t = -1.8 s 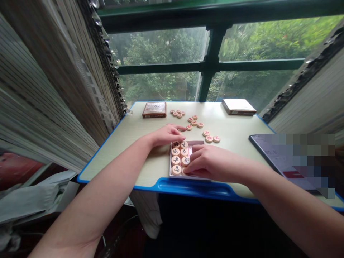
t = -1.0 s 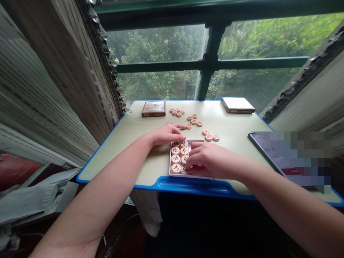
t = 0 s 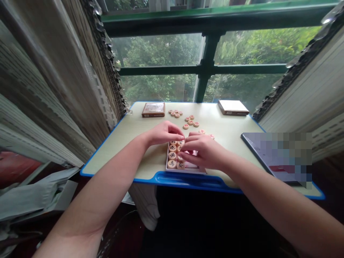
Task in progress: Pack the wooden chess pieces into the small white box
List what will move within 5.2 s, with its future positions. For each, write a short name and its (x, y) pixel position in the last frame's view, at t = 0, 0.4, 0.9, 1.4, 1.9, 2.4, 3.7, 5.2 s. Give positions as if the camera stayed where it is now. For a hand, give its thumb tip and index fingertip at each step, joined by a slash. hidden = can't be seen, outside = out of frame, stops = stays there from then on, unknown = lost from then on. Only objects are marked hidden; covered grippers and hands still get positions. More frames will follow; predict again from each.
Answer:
left hand: (184, 140)/(185, 140) (182, 136)/(184, 136) (171, 118)/(174, 116) (170, 113)/(173, 109) (169, 115)/(172, 111) (169, 113)/(173, 114) (174, 144)/(171, 143) (178, 139)/(174, 144)
right hand: (179, 153)/(184, 158) (186, 138)/(187, 141) (187, 125)/(184, 124) (172, 111)/(172, 109) (171, 111)/(172, 108) (178, 109)/(177, 108) (189, 166)/(181, 165) (186, 167)/(181, 161)

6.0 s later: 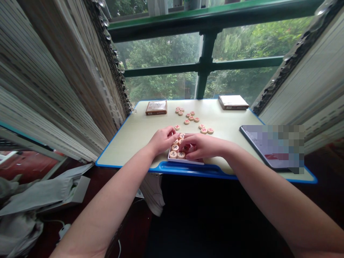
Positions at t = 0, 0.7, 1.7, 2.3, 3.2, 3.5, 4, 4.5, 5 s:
wooden red general chess piece: hidden hidden hidden hidden (205, 128) (205, 129) (197, 135) stops
left hand: (179, 134)/(175, 137) (176, 142)/(176, 136) (174, 141)/(177, 136) (176, 140)/(181, 135) (182, 119)/(182, 122) (188, 123)/(189, 126) (187, 123)/(185, 132) (188, 123)/(185, 132) (191, 122)/(190, 131)
right hand: (188, 157)/(181, 153) (190, 151)/(185, 150) (189, 140)/(185, 141) (191, 136)/(185, 138) (204, 129)/(203, 130) (202, 130)/(202, 131) (196, 138)/(194, 137) (195, 138)/(194, 138) (212, 130)/(210, 130)

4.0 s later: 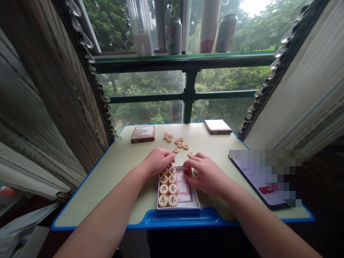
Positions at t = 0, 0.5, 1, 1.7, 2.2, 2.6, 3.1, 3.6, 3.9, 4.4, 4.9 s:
wooden chess piece with red character: hidden hidden hidden (190, 155) (190, 155) (186, 149) (187, 153) (183, 171) (183, 174) stops
wooden chess piece with red character: (166, 160) (166, 160) (166, 160) (166, 160) (166, 160) (166, 160) (170, 156) (174, 152) stops
left hand: (175, 155)/(174, 164) (176, 155)/(174, 164) (180, 154)/(179, 163) (171, 148)/(170, 150) (172, 159)/(173, 152) (174, 151)/(178, 148) (178, 150)/(175, 146) (177, 153)/(176, 152) stops
right hand: (186, 174)/(184, 172) (185, 172)/(184, 172) (202, 160)/(199, 159) (198, 167)/(197, 167) (196, 159)/(193, 161) (185, 146)/(186, 146) (185, 152)/(185, 151) (185, 173)/(184, 175) (186, 176)/(185, 174) (189, 175)/(191, 177) (182, 176)/(187, 176)

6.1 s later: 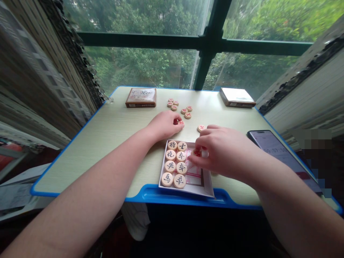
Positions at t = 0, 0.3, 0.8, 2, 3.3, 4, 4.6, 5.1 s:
wooden red general chess piece: (197, 152) (197, 152) (202, 150) (199, 149) hidden (206, 152) (211, 149) (218, 142)
wooden chess piece with red character: hidden hidden hidden hidden (196, 159) hidden hidden (205, 153)
wooden chess piece with red character: (181, 123) (180, 124) (181, 124) (181, 123) (181, 124) (204, 138) (199, 146) hidden
left hand: (185, 126)/(182, 125) (184, 125)/(182, 125) (184, 126)/(182, 124) (185, 124)/(183, 124) (185, 125)/(183, 125) (207, 143)/(205, 137) (202, 150)/(200, 147) (212, 160)/(207, 154)
right hand: (192, 154)/(201, 155) (191, 156)/(200, 155) (203, 153)/(204, 153) (199, 150)/(198, 149) (199, 160)/(202, 161) (232, 114)/(226, 113) (221, 153)/(212, 148) (224, 150)/(218, 142)

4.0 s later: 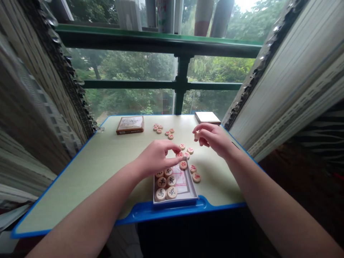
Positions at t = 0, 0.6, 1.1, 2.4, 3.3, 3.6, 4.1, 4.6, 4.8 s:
wooden red general chess piece: (183, 165) (187, 162) (190, 155) (185, 160) (183, 164) stops
wooden chess piece with red character: hidden hidden (184, 166) (184, 173) stops
wooden chess piece with red character: (180, 154) (178, 161) hidden hidden hidden hidden hidden hidden hidden
left hand: (182, 157)/(182, 153) (180, 164)/(180, 162) (188, 171)/(185, 167) (186, 163)/(188, 156) (187, 165)/(184, 162) (186, 173)/(181, 165) (186, 172)/(182, 166) stops
right hand: (197, 134)/(193, 134) (193, 164)/(187, 161) (194, 161)/(190, 156) (189, 158)/(185, 149) (188, 155)/(186, 153) (189, 154)/(187, 153) (189, 156)/(186, 154) (188, 158)/(184, 156) (191, 154)/(186, 152)

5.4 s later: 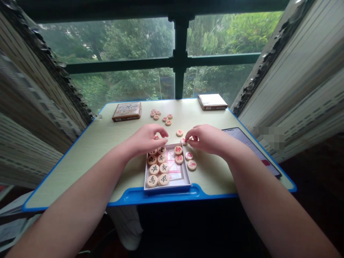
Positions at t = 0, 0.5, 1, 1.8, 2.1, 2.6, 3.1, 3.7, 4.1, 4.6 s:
left hand: (168, 140)/(168, 139) (164, 148)/(162, 148) (167, 148)/(166, 149) (162, 144)/(165, 145) (162, 144)/(164, 145) (162, 145)/(164, 145) (164, 139)/(161, 145) (159, 133)/(160, 134) (159, 131)/(161, 131) (163, 130)/(162, 131)
right hand: (190, 142)/(186, 143) (187, 144)/(186, 141) (184, 142)/(186, 141) (167, 159)/(169, 158) (168, 159)/(170, 159) (169, 165)/(172, 166) (190, 137)/(190, 136) (190, 138)/(191, 137) (185, 133)/(180, 130) (188, 132)/(186, 132)

